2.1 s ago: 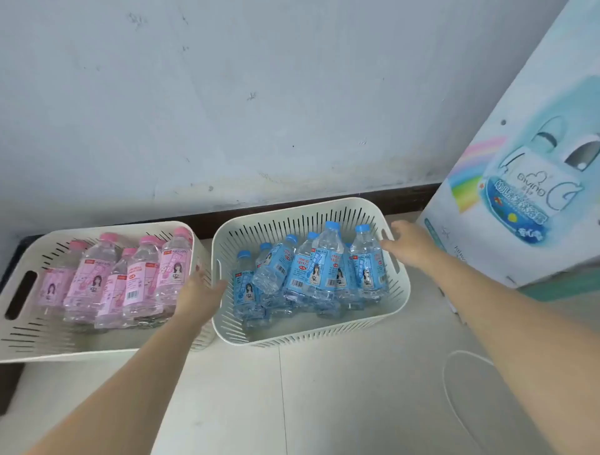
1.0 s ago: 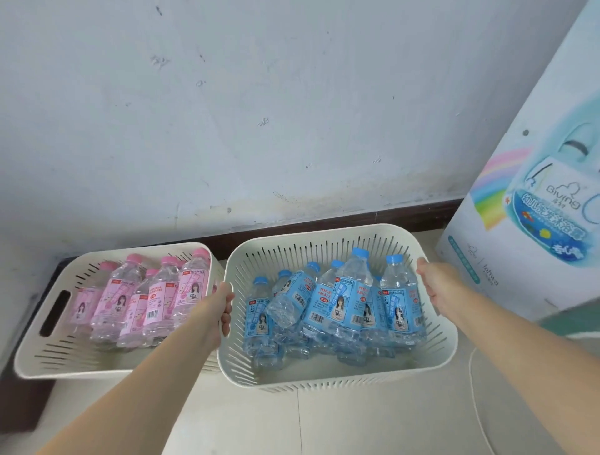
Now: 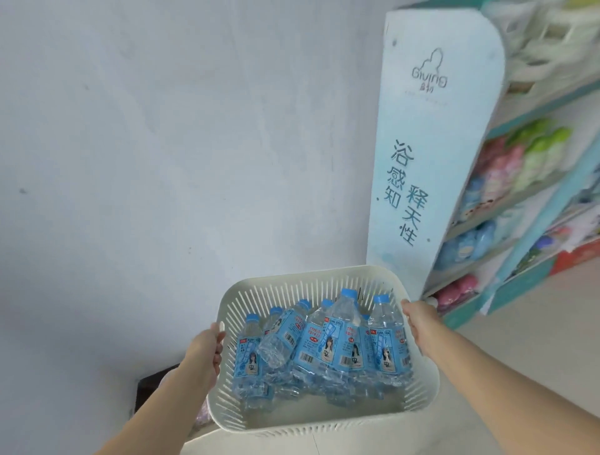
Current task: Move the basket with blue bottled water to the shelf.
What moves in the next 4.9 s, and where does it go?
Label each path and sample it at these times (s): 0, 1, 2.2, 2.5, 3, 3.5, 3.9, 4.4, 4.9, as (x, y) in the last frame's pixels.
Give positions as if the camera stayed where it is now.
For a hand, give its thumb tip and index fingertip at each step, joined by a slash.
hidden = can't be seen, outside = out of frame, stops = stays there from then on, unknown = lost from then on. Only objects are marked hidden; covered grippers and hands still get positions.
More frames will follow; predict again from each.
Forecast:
white basket of blue bottles: (322, 352) outside outside outside outside outside outside outside outside
left hand: (216, 324)/(226, 338) (518, 316)/(565, 356) outside outside outside outside outside outside outside
right hand: (402, 305)/(409, 314) outside unknown

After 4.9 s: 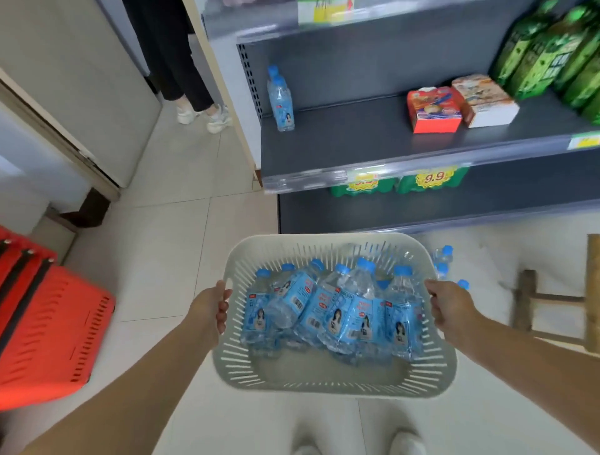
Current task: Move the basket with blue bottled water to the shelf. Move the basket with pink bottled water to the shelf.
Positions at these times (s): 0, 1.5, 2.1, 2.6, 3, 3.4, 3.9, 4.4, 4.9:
white basket of blue bottles: (334, 317) (322, 288) (322, 288) (322, 288) (322, 288) hidden hidden hidden hidden
left hand: (222, 281)/(230, 294) (264, 268)/(263, 267) (185, 232)/(188, 218) unknown
right hand: (429, 285)/(437, 290) (360, 257)/(371, 259) (430, 207)/(438, 193) unknown

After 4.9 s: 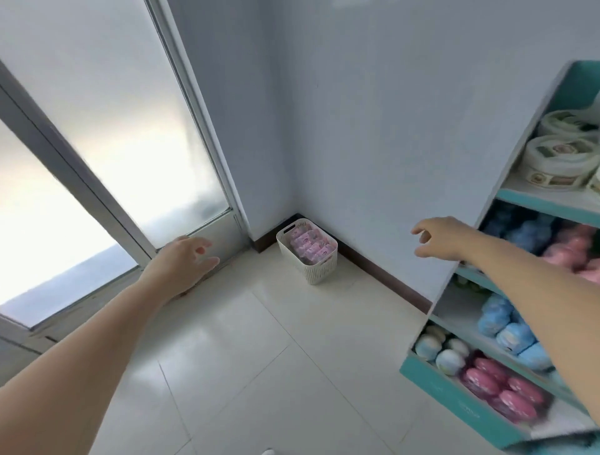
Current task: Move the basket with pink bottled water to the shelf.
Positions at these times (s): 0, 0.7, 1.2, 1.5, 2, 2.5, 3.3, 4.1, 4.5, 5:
white basket of pink bottles: (307, 250) (307, 250) (307, 250) (307, 250) (307, 250) (307, 247) (302, 236) (315, 209) (332, 219) (339, 269)
left hand: (217, 257)/(212, 243) (207, 185)/(208, 181) (244, 168)/(246, 166) (267, 181)/(269, 180) (291, 218)/(291, 215) (296, 223)/(293, 227) (296, 207)/(289, 210) (323, 169)/(311, 170) (354, 176)/(340, 173) (386, 219)/(371, 209)
right hand: (415, 251)/(412, 231) (283, 192)/(288, 185) (294, 178)/(301, 175) (309, 197)/(318, 195) (323, 243)/(330, 244) (334, 249)/(328, 257) (334, 242)/(328, 247) (352, 224)/(342, 226) (355, 245)/(345, 242) (346, 314)/(336, 310)

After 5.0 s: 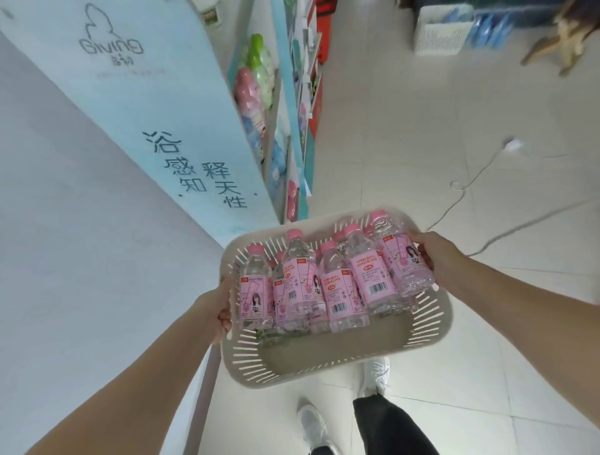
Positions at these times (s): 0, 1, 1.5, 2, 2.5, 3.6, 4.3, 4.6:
white basket of pink bottles: (335, 298) (527, 95) (499, 41) (495, 6) outside outside (460, 24) (455, 32)
left hand: (232, 270)/(224, 298) (424, 61)/(425, 72) (433, 7)/(432, 15) outside outside outside (433, 19)/(433, 23) (429, 27)/(427, 32)
right hand: (401, 234)/(405, 246) outside (573, 41)/(576, 47) (547, 12)/(546, 20) outside outside (482, 26)/(482, 31) (477, 32)/(477, 35)

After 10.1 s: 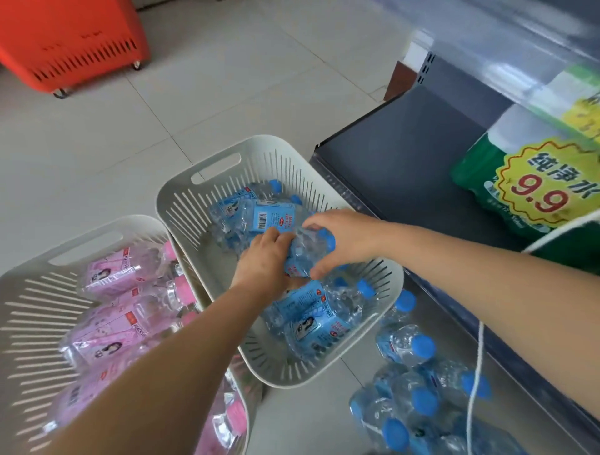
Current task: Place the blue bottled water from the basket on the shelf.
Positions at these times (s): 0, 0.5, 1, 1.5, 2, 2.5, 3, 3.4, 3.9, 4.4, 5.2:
blue-label water bottle: (302, 255) (225, 218) (223, 206) (142, 143) hidden hidden outside hidden outside outside outside
blue-label water bottle: hidden (294, 282) (298, 283) (298, 238) hidden outside outside outside outside outside outside
left hand: (308, 278)/(292, 230) (252, 220)/(231, 207) (254, 210)/(228, 193) (198, 149)/(157, 126) unknown
right hand: (305, 273)/(301, 223) (322, 263)/(304, 245) (298, 294)/(288, 272) (313, 231)/(268, 217) outside outside outside outside outside outside outside

